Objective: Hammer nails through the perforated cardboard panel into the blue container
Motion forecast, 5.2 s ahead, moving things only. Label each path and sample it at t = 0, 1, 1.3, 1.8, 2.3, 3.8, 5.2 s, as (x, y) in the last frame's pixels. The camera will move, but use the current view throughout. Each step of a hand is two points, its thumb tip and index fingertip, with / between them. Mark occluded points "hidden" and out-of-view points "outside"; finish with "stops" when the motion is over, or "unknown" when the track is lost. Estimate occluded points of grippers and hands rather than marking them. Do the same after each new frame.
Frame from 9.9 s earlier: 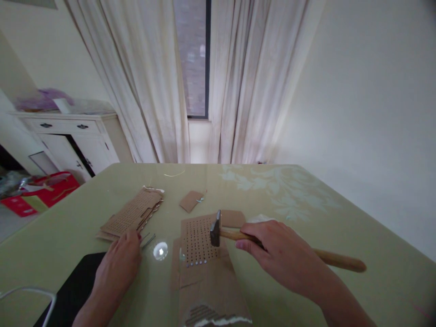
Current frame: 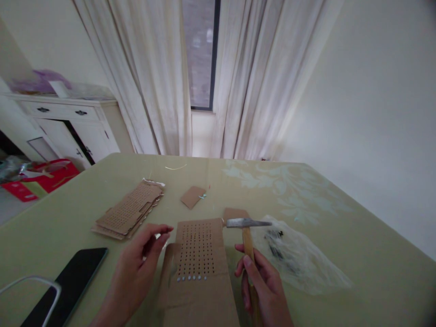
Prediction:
wooden-handled hammer: (251, 272) (254, 273) (280, 268) (293, 264) (287, 263) (289, 253) (297, 254)
steel nail: (168, 233) (207, 267) (209, 268) (211, 270) (211, 271) (213, 283) (213, 283)
steel nail: hidden (157, 240) (157, 240) (157, 240) (157, 240) (162, 235) (214, 266)
left hand: (165, 235)/(168, 232) (205, 267)/(208, 272) (207, 269)/(214, 275) (209, 271)/(213, 280) (208, 274)/(213, 279) (158, 234)/(159, 240) (211, 267)/(215, 272)
right hand: (244, 255)/(235, 247) (248, 251)/(236, 247) (255, 257)/(250, 264) (257, 257)/(255, 267) (251, 264)/(251, 276) (255, 250)/(251, 253) (262, 252)/(256, 254)

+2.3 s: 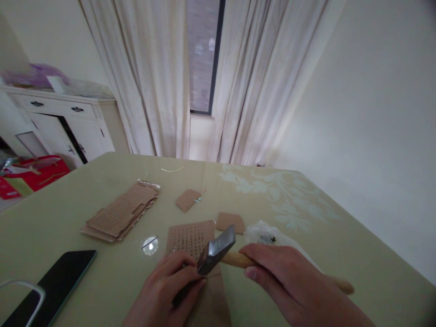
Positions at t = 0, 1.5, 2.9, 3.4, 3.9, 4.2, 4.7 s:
wooden-handled hammer: (278, 268) (281, 258) (288, 259) (282, 266) (287, 269) (284, 274) (289, 269)
steel nail: (204, 276) (206, 288) stops
steel nail: (150, 242) (155, 238) (206, 271) (205, 278) (208, 282) stops
left hand: (200, 280)/(206, 285) (151, 237)/(152, 244) (203, 272)/(207, 277) (204, 274)/(204, 285) (204, 279)/(207, 291) (203, 284)/(209, 294) (208, 290)/(210, 293)
right hand: (243, 268)/(244, 281) (248, 255)/(244, 258) (255, 257)/(249, 259) (251, 264)/(248, 271) (254, 268)/(252, 278) (253, 277)/(252, 288) (253, 267)/(252, 277)

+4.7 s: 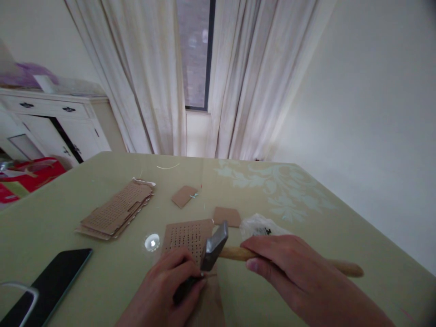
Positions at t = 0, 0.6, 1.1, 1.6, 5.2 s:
wooden-handled hammer: (279, 259) (269, 262) (273, 226) (263, 235) (243, 248)
perforated cardboard panel: (196, 282) (196, 282) (196, 282) (196, 282) (163, 281)
steel nail: (168, 283) (168, 283) (168, 283) (168, 283) (149, 301)
left hand: (202, 282)/(204, 285) (206, 295)/(208, 264) (201, 279)/(204, 252) (166, 248)/(157, 221) unknown
right hand: (245, 258)/(244, 267) (238, 265)/(234, 271) (248, 213)/(242, 210) (247, 226)/(239, 225) (165, 283)/(162, 267)

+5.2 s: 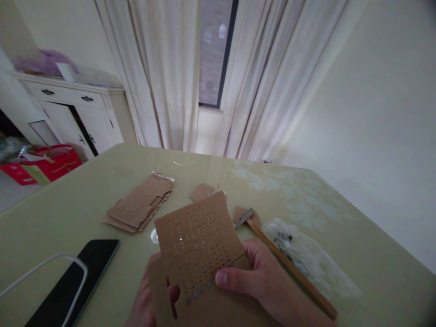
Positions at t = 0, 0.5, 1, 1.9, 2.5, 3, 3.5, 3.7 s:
perforated cardboard panel: (208, 283) (202, 295) (212, 268) (207, 273) (206, 272) (206, 271) (210, 259) (218, 250)
steel nail: (189, 301) (187, 317) (193, 276) (186, 287) (180, 296) (169, 296) (170, 256) (170, 246)
right hand: (219, 288)/(206, 268) (215, 292)/(204, 268) (220, 257)/(219, 263) (211, 265)/(222, 284) (211, 264)/(219, 281) (213, 263)/(221, 282) (216, 253)/(224, 272) (223, 241)/(226, 257)

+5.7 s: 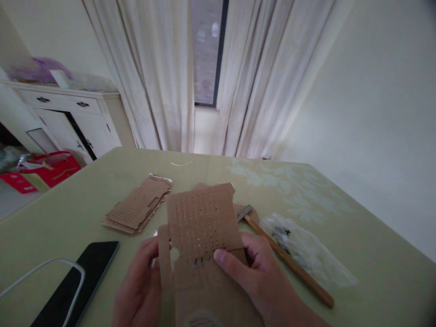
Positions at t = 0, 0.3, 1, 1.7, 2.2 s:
perforated cardboard panel: (208, 262) (199, 278) (215, 244) (219, 242) (216, 247)
steel nail: (196, 263) (186, 284) (149, 243) (159, 244) (161, 243)
left hand: (162, 259)/(167, 242) (172, 280)/(180, 273) (136, 245)/(136, 237) (159, 248)/(158, 240) (158, 248)/(162, 249)
right hand: (214, 252)/(211, 257) (205, 272)/(206, 281) (221, 240)/(221, 250) (227, 235)/(221, 242) (227, 236)/(220, 247)

